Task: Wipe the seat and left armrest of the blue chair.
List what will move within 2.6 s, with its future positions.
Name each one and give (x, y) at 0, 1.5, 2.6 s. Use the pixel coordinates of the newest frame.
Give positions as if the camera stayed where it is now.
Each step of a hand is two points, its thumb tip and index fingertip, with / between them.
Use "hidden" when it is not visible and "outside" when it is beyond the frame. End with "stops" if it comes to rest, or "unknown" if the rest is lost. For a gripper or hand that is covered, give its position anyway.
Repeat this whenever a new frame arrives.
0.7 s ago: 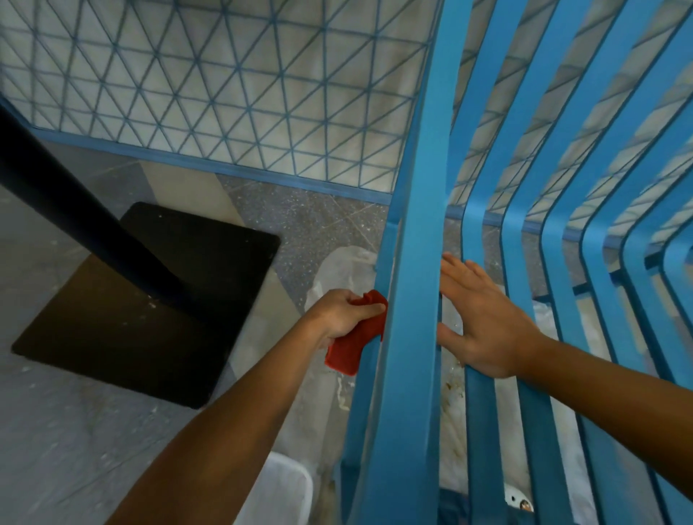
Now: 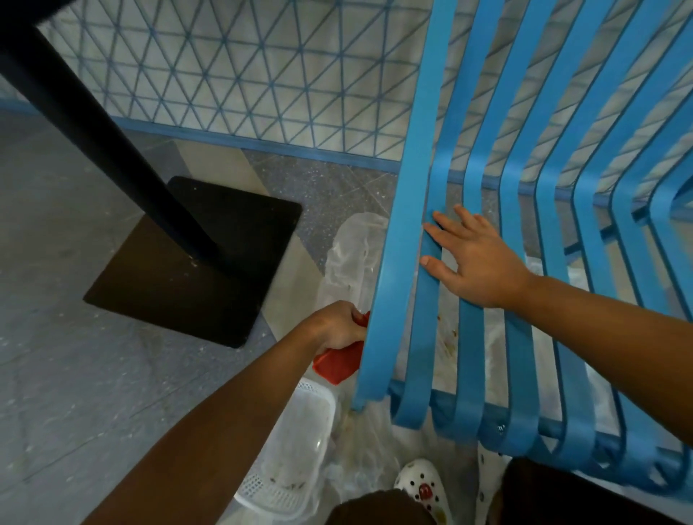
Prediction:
red cloth: (340, 357) (333, 408) (292, 420)
left hand: (395, 336)/(376, 337) (346, 364)/(347, 359) (275, 403)/(274, 395)
right hand: (425, 258)/(429, 227) (445, 395)/(436, 349) (301, 423)/(306, 422)

